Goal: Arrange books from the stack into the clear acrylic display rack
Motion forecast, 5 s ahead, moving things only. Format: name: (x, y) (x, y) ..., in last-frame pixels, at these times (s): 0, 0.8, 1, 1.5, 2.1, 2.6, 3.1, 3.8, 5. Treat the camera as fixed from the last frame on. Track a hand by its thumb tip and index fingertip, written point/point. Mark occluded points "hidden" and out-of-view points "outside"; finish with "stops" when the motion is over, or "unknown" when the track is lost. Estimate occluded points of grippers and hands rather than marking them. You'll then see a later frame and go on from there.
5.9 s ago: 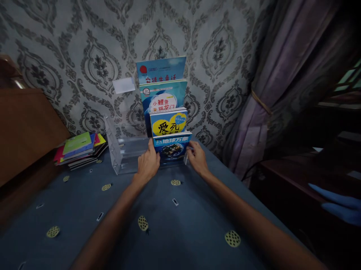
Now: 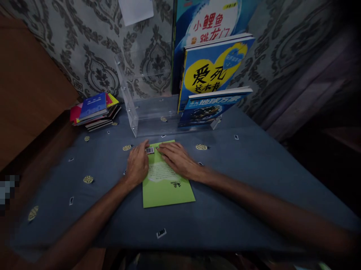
left hand: (145, 153)/(150, 141) (155, 157)/(158, 151) (158, 159)/(161, 151) (172, 158)/(175, 148) (186, 181)/(192, 170) (195, 219)/(209, 207) (152, 140)/(158, 137) (158, 150)/(162, 142) (158, 152)/(161, 144)
right hand: (162, 156)/(154, 152) (176, 150)/(170, 145) (176, 150)/(168, 145) (180, 143)/(172, 136) (181, 144)/(172, 138) (180, 144)/(172, 139) (170, 152)/(165, 148) (148, 215)/(139, 195) (171, 153)/(164, 144)

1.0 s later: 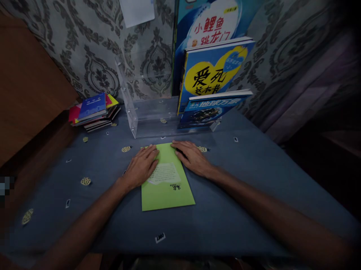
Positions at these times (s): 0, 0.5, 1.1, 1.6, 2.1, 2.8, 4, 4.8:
green paperback with a girl on the cover: (165, 173) (164, 176) (164, 175) (163, 173) (163, 173) (162, 174) (164, 173) (162, 216)
left hand: (157, 160)/(160, 153) (171, 160)/(175, 150) (186, 184)/(192, 173) (195, 223)/(209, 211) (152, 141)/(157, 139) (157, 152)/(161, 144) (157, 154)/(160, 146) (170, 170)/(175, 167)
right hand: (175, 152)/(168, 146) (180, 145)/(172, 138) (180, 145)/(172, 140) (180, 146)/(172, 141) (170, 154)/(164, 150) (147, 219)/(137, 198) (170, 155)/(164, 145) (190, 253)/(170, 234)

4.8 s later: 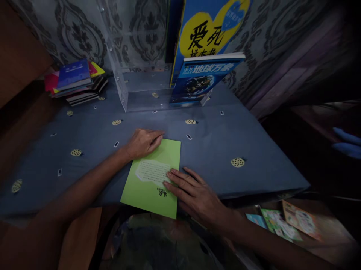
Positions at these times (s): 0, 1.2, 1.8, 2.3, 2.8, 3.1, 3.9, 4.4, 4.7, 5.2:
green paperback with a girl on the cover: (154, 174) (160, 123) (161, 136) (162, 137) (161, 140) (161, 139) (161, 139) (161, 134) stops
left hand: (162, 137)/(167, 136) (144, 115)/(149, 120) (139, 121)/(139, 117) (139, 124)/(143, 120) (139, 124)/(144, 121) (139, 124)/(144, 120) (166, 135)/(168, 118) (179, 145)/(187, 137) (181, 156)/(193, 151) (182, 172)/(196, 162)
right hand: (176, 197)/(161, 186) (176, 103)/(180, 120) (169, 121)/(176, 130) (175, 120)/(172, 119) (147, 128)/(135, 114) (163, 121)/(151, 113) (173, 108)/(167, 104) (174, 110)/(167, 107) stops

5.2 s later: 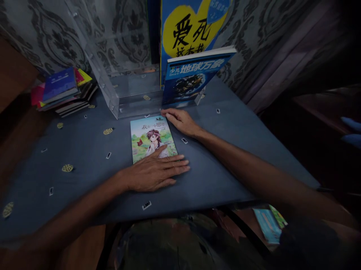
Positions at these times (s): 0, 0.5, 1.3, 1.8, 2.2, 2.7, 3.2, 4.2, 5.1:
left hand: (177, 183)/(192, 171) (166, 188)/(183, 175) (125, 194)/(141, 180) (136, 196)/(152, 181) (169, 194)/(181, 177) (178, 180)/(186, 165) (174, 141)/(177, 132) (144, 129)/(147, 121) (137, 131)/(141, 124)
right hand: (164, 115)/(158, 113) (165, 116)/(158, 115) (163, 117)/(157, 117) (163, 117)/(157, 116) (164, 117)/(157, 116) (165, 112)/(159, 115) (167, 108)/(159, 113) (165, 111)/(157, 113) (165, 130)/(159, 122)

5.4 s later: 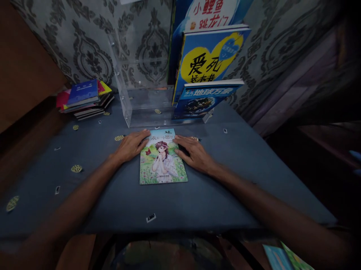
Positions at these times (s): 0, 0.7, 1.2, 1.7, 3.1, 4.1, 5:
left hand: (148, 140)/(152, 135) (135, 134)/(141, 127) (137, 136)/(145, 132) (137, 136)/(145, 133) (136, 137)/(144, 133) (150, 148)/(146, 133) (154, 172)/(145, 148)
right hand: (175, 151)/(169, 141) (143, 143)/(135, 134) (158, 141)/(154, 132) (157, 146)/(151, 140) (152, 161)/(143, 155) (168, 140)/(165, 130) (171, 179)/(170, 151)

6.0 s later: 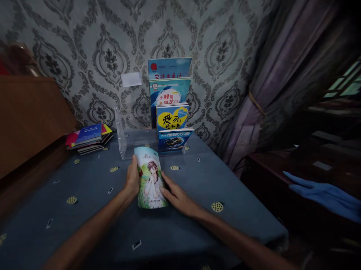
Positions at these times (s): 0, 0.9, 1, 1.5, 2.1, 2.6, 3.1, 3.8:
green paperback with a girl on the cover: (150, 177) (174, 128) (176, 128) (173, 134) (174, 138) stops
left hand: (137, 153)/(144, 160) (161, 135)/(158, 126) (161, 133)/(160, 125) (160, 137)/(159, 127) (161, 138)/(161, 130) (160, 139)/(159, 137) stops
right hand: (160, 189)/(159, 170) (189, 133)/(187, 123) (190, 130)/(188, 120) (187, 135)/(184, 128) (188, 138)/(185, 132) (188, 137)/(183, 134) stops

